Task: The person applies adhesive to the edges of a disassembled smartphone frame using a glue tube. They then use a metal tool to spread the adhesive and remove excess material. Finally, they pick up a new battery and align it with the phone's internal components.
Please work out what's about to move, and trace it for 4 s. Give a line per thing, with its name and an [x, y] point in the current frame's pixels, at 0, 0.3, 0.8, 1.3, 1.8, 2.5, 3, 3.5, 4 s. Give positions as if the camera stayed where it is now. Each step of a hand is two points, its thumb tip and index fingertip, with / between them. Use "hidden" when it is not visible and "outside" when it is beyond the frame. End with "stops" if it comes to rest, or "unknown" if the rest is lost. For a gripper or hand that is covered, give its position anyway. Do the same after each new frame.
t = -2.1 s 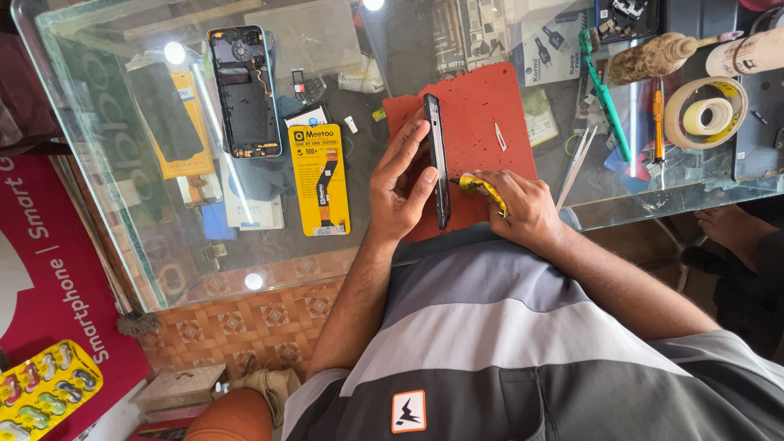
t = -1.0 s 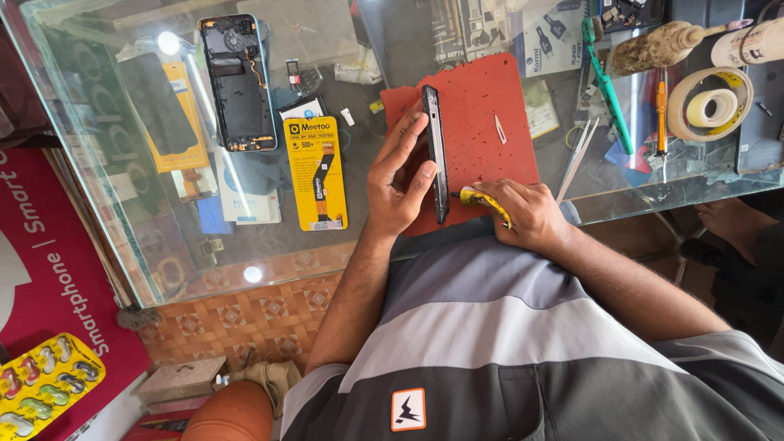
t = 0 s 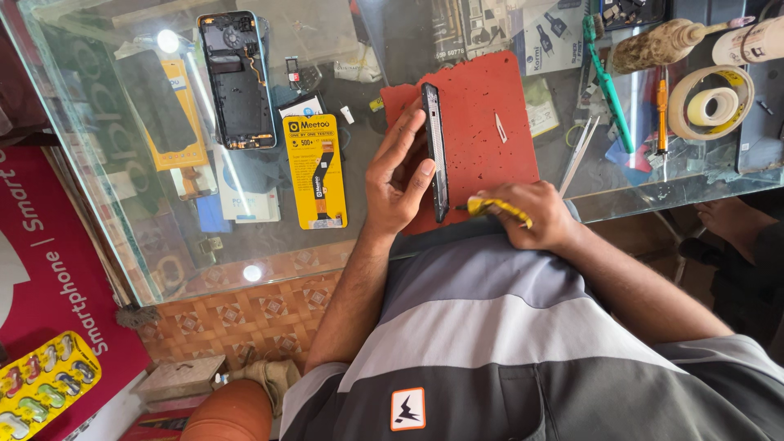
smartphone frame with silver inner plate: [435, 153] [425, 149] [421, 145] [419, 142] [422, 142] [416, 143] [430, 153] [403, 120] [402, 119]
yellow glue tube: [500, 209] [538, 155] [535, 201] [523, 216] [518, 220] [561, 142] [543, 132] [507, 163] [489, 165]
left hand: [431, 161]/[417, 113] [403, 159]/[407, 158] [381, 162]/[391, 162] [382, 163]/[393, 165] [397, 168]/[401, 169] [389, 166]/[391, 169] [400, 171]/[400, 177] [396, 159]/[392, 156] [395, 160]/[392, 157]
right hand: [496, 207]/[485, 193] [533, 164]/[519, 149] [541, 207]/[523, 198] [522, 220]/[512, 213] [524, 232]/[506, 217] [561, 150]/[554, 147] [540, 129]/[542, 120] [502, 158]/[500, 155] [484, 160]/[488, 157]

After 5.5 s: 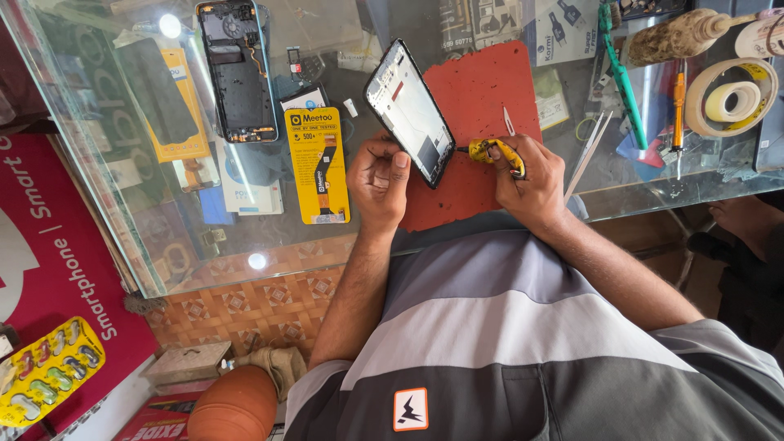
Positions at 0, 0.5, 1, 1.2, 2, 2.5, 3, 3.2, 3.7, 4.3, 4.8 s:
smartphone frame with silver inner plate: [410, 114] [410, 114] [410, 120] [422, 140] [440, 155] [445, 156] [444, 154] [448, 155] [450, 155] [432, 150] [432, 150]
yellow glue tube: [496, 153] [496, 151] [516, 138] [532, 138] [518, 139] [520, 137] [520, 139] [523, 136] [601, 96] [409, 176] [364, 108]
small white glue cap: [350, 108] [350, 108] [350, 108] [350, 108] [350, 108] [350, 108] [350, 108] [350, 108] [350, 108] [350, 108] [408, 145]
left hand: [402, 156]/[398, 152] [404, 156]/[400, 153] [399, 149]/[397, 148] [404, 157]/[403, 157] [422, 181]/[421, 175] [426, 180]/[426, 175] [427, 179]/[427, 174] [430, 180]/[430, 174] [427, 157]/[427, 161] [423, 170]/[428, 159] [360, 120]/[347, 107]
right hand: [493, 147]/[499, 147] [495, 146]/[500, 146] [512, 131]/[514, 127] [528, 134]/[522, 134] [516, 132]/[517, 120] [517, 129]/[520, 119] [520, 131]/[521, 122] [522, 127]/[523, 118] [605, 112]/[591, 87] [461, 216]/[450, 159] [489, 175]/[481, 159]

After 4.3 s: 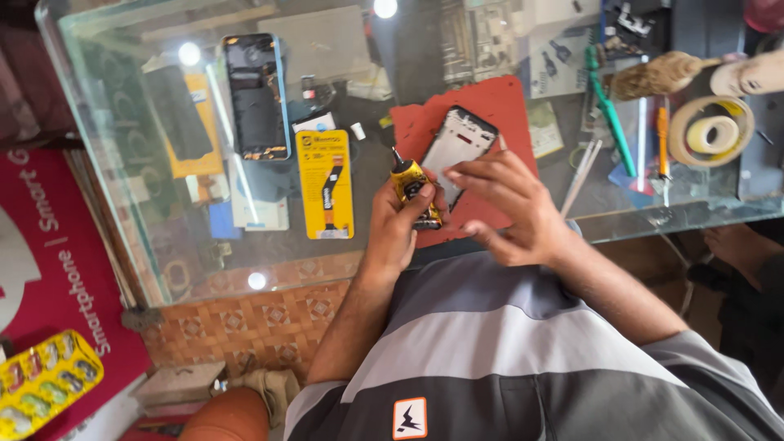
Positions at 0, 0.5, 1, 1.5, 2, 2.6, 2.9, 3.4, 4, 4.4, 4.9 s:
yellow glue tube: [415, 190] [378, 126] [440, 200] [449, 227] [452, 231] [463, 225] [543, 163] [602, 142] stops
replacement screen with yellow backing: [325, 184] [325, 184] [325, 184] [325, 184] [325, 184] [325, 184] [325, 184] [329, 176] [419, 216] [446, 221] [541, 120]
small white glue cap: [358, 130] [414, 164] [467, 196] [495, 230] [493, 233] [515, 161] [524, 133] [568, 112] stops
left hand: [429, 185]/[433, 175] [370, 138]/[358, 126] [461, 201]/[469, 192] [457, 220]/[441, 214] [452, 223]/[441, 217] [467, 213]/[449, 205] [505, 252]/[468, 169] [354, 189]/[279, 169] [410, 226]/[385, 200] [432, 231]/[417, 214] [384, 221]/[374, 197]
right hand: [464, 227]/[456, 174] [490, 191]/[483, 176] [467, 211]/[467, 202] [502, 226]/[498, 217] [492, 230]/[491, 221] [468, 220]/[484, 222] [514, 177]/[546, 147] [470, 200]/[482, 166] [447, 244]/[449, 217] [466, 248]/[450, 212] [544, 133]/[535, 106]

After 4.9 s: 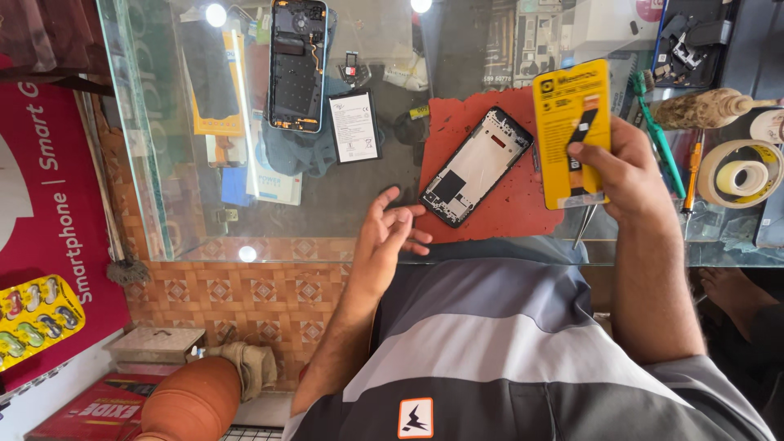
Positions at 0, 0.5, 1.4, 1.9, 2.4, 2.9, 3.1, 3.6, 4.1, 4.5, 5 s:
smartphone frame with silver inner plate: [477, 167] [461, 139] [507, 108] [484, 113] [468, 115] [507, 115] [520, 115] [498, 123] [407, 143] [405, 146] [451, 176]
replacement screen with yellow backing: [573, 135] [561, 140] [569, 185] [569, 177] [475, 168] [475, 168] [475, 168] [475, 168] [478, 166] [499, 172] [628, 139]
left hand: [404, 211]/[393, 188] [398, 185]/[396, 149] [467, 174]/[415, 114] [417, 174]/[358, 126] [388, 189]/[330, 139] [399, 192]/[343, 137] [395, 189]/[339, 137] [385, 192]/[327, 141] [352, 203]/[286, 161] [360, 209]/[292, 164] [388, 230]/[334, 157]
right hand: [576, 148]/[569, 121] [571, 147]/[551, 124] [577, 200]/[560, 171] [564, 194]/[569, 169] [538, 159]/[553, 163] [561, 166]/[574, 164] [671, 179]/[674, 181] [531, 176]/[539, 183] [449, 175]/[512, 111] [486, 195]/[526, 140] [661, 147]/[612, 114]

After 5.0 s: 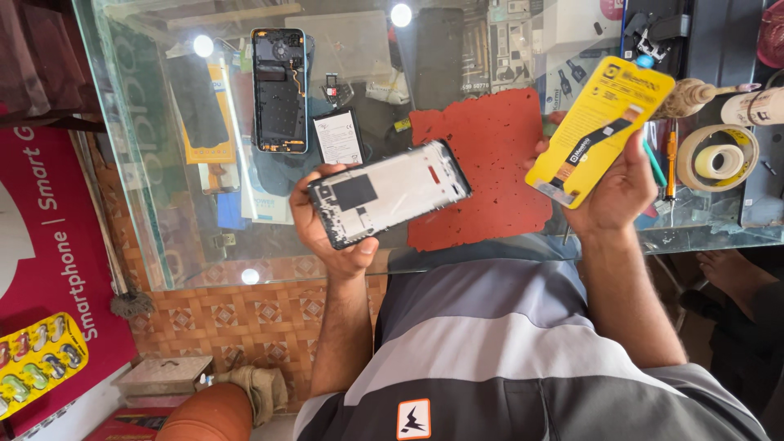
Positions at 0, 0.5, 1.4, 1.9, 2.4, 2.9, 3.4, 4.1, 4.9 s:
smartphone frame with silver inner plate: [390, 194] [417, 204] [433, 223] [457, 217] [449, 217] [456, 220] [455, 219] [469, 225] [470, 224]
replacement screen with yellow backing: [599, 131] [612, 156] [545, 208] [517, 193] [525, 204] [511, 202] [520, 209] [507, 199] [502, 198]
left hand: [372, 241]/[314, 174] [395, 236]/[359, 162] [405, 262]/[377, 172] [435, 251]/[404, 163] [425, 251]/[396, 161] [439, 253]/[406, 161] [436, 256]/[404, 162] [465, 247]/[432, 160] [463, 242]/[434, 160]
right hand: [632, 136]/[583, 108] [605, 200]/[612, 118] [546, 259]/[548, 167] [522, 242]/[523, 152] [532, 254]/[524, 167] [520, 252]/[511, 164] [527, 256]/[521, 175] [513, 243]/[510, 164] [505, 250]/[502, 162]

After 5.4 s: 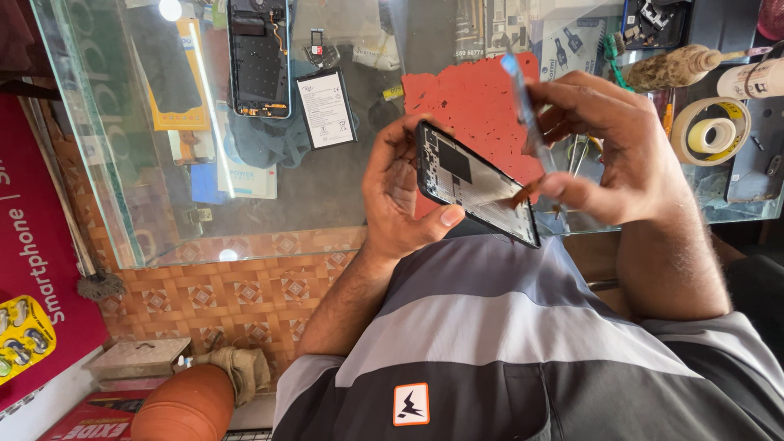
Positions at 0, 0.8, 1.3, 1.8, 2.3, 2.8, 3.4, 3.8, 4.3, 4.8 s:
smartphone frame with silver inner plate: [475, 185] [468, 165] [472, 165] [466, 178] [478, 191] [481, 192] [480, 194] [479, 195] [468, 193] [463, 187]
replacement screen with yellow backing: [530, 129] [548, 79] [577, 68] [560, 104] [536, 149] [531, 149] [519, 159] [518, 162] [513, 174] [499, 184]
left hand: [459, 209]/[425, 125] [456, 186]/[415, 112] [460, 189]/[420, 110] [449, 208]/[414, 117] [460, 230]/[428, 134] [462, 232]/[431, 133] [466, 232]/[434, 131] [467, 231]/[436, 130] [468, 223]/[438, 128] [479, 231]/[446, 131]
right hand: [544, 187]/[532, 96] [573, 169]/[537, 85] [576, 175]/[570, 62] [579, 181]/[574, 84] [545, 225]/[548, 113] [539, 221]/[537, 118] [529, 224]/[525, 122] [525, 225]/[517, 124] [524, 237]/[510, 131] [522, 246]/[503, 139]

